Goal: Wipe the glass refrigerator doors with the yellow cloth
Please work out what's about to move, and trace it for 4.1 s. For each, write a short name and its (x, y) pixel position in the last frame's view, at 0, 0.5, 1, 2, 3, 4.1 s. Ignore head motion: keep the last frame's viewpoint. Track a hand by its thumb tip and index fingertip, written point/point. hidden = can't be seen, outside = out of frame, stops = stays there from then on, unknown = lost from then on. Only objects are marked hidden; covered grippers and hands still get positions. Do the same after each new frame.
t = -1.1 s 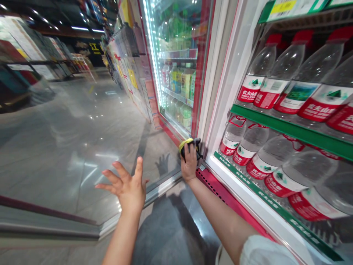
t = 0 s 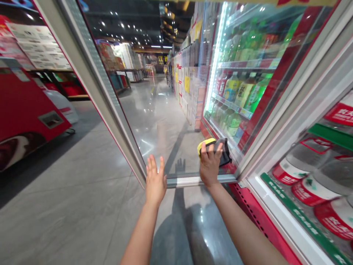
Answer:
yellow and grey cloth: (214, 151) (195, 155) (186, 159) (164, 166) (181, 168) (205, 172)
red-framed glass refrigerator door: (185, 85) (185, 90) (185, 90) (183, 103) (187, 99) (183, 96)
left hand: (163, 175)/(162, 158) (163, 177)/(163, 158) (143, 184)/(138, 167) (138, 195)/(145, 175) (144, 196)/(148, 178) (168, 184)/(171, 165)
right hand: (204, 159)/(200, 146) (187, 166)/(178, 156) (177, 168)/(166, 159) (156, 176)/(147, 173) (175, 176)/(166, 171) (201, 178)/(194, 172)

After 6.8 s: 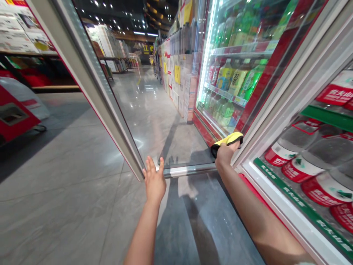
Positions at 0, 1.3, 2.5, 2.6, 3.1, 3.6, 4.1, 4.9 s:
yellow and grey cloth: hidden (165, 158) (193, 165) (178, 158) (112, 94) (89, 59) (23, 4) hidden
red-framed glass refrigerator door: (176, 81) (182, 66) (176, 79) (176, 76) (179, 34) outside outside hidden
left hand: (159, 174)/(162, 159) (133, 184)/(130, 164) (139, 180)/(135, 162) (139, 180)/(136, 163) (138, 185)/(137, 164) (122, 190)/(123, 162) (117, 170)/(101, 145) (78, 168)/outside

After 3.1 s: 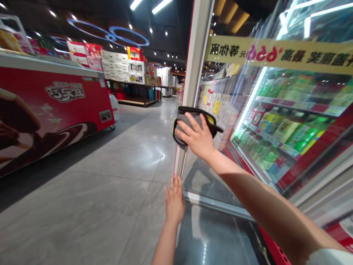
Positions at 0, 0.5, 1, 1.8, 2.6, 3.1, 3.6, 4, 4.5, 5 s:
yellow and grey cloth: (194, 126) (192, 107) (195, 95) (211, 17) hidden hidden hidden hidden hidden hidden
red-framed glass refrigerator door: (248, 96) (267, 80) (266, 84) outside hidden hidden hidden hidden hidden hidden
left hand: (177, 197)/(180, 177) (170, 196)/(176, 172) (174, 178)/(172, 155) (185, 172)/(175, 133) unknown
right hand: (181, 140)/(172, 138) (180, 120)/(176, 122) unknown

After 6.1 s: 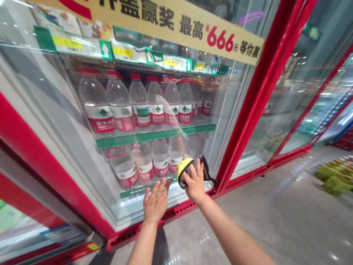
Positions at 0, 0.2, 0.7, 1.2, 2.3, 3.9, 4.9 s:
yellow and grey cloth: (192, 170) (204, 165) (195, 197) (205, 190) (203, 192) (136, 235) (133, 212)
left hand: (166, 192)/(170, 182) (167, 190)/(170, 180) (177, 194)/(176, 182) (178, 202)/(183, 184) (143, 243)/(153, 217) outside/(107, 252) outside/(103, 251)
right hand: (187, 178)/(179, 170) (199, 175)/(194, 166) (194, 194)/(205, 188) (192, 189)/(199, 179) (195, 189)/(199, 182) (130, 245)/(118, 251) (134, 227)/(115, 229)

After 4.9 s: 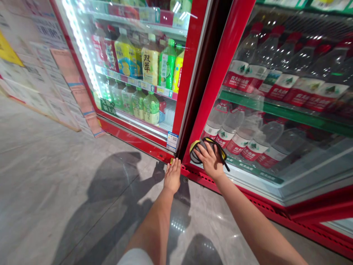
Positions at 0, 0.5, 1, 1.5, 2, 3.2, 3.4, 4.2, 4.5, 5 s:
yellow and grey cloth: (207, 152) (212, 173) (230, 183) (247, 188) (274, 213) (287, 189) (291, 177) (306, 173) (281, 193) (279, 194)
left hand: (174, 177)/(181, 159) (182, 175)/(187, 158) (182, 175)/(189, 161) (195, 177)/(206, 165) (230, 187)/(248, 183) (229, 183)/(245, 183) (228, 184)/(240, 183) (229, 181)/(244, 178) (230, 181)/(247, 178) (232, 180)/(249, 176)
right hand: (203, 160)/(194, 152) (206, 173)/(199, 168) (232, 177)/(224, 172) (240, 191)/(233, 183) (268, 214)/(282, 210) (277, 186)/(293, 186) (274, 178)/(289, 171) (287, 171)/(301, 165) (286, 188)/(296, 194) (271, 193)/(277, 187)

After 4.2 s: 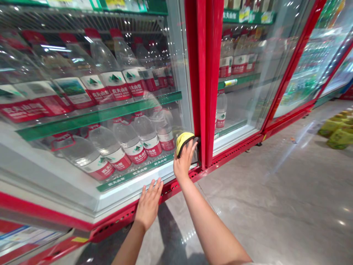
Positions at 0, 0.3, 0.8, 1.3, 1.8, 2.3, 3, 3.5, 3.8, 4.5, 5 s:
yellow and grey cloth: (186, 145) (191, 168) (193, 167) (188, 169) (185, 172) (177, 175) (155, 188) (147, 193) (157, 186) (127, 200) (115, 213)
left hand: (154, 201)/(163, 184) (154, 200)/(163, 183) (154, 199)/(162, 181) (145, 206)/(152, 187) (140, 209)/(144, 191) (132, 215)/(135, 196) (117, 229)/(120, 206) (112, 235)/(115, 211) (108, 239)/(112, 213) (85, 261)/(88, 230) outside/(83, 237)
right hand: (177, 154)/(181, 142) (189, 162)/(199, 158) (188, 173)/(189, 164) (183, 178)/(183, 166) (177, 181)/(177, 171) (171, 188)/(169, 179) (150, 202)/(142, 195) (144, 206)/(133, 200) (151, 201)/(146, 192) (121, 215)/(108, 210) (107, 231)/(93, 230)

